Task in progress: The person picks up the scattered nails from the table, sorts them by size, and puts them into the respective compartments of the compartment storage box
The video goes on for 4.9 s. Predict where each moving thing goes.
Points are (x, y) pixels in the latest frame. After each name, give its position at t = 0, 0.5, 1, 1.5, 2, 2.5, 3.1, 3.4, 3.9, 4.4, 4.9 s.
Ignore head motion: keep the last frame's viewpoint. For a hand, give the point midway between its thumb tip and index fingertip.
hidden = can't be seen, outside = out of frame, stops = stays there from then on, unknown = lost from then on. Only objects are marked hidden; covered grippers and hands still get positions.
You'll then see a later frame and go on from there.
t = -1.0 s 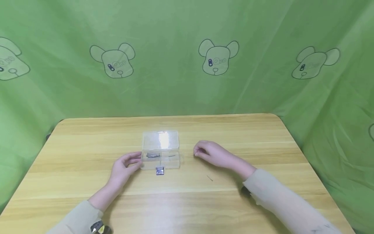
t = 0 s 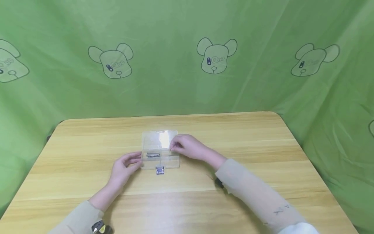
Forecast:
small metal nail: (210, 177) (210, 177) (210, 177) (210, 177) (210, 177) (210, 177) (210, 177) (210, 175) (209, 174) (209, 175) (205, 171)
right hand: (181, 149) (180, 151) (186, 149) (200, 155) (213, 163) (219, 171) (219, 177) (219, 175) (220, 174) (220, 173) (216, 169)

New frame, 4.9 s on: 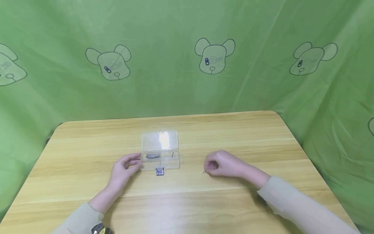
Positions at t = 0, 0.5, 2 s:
small metal nail: (205, 172) (195, 164) hidden
right hand: (216, 170) (206, 162) unknown

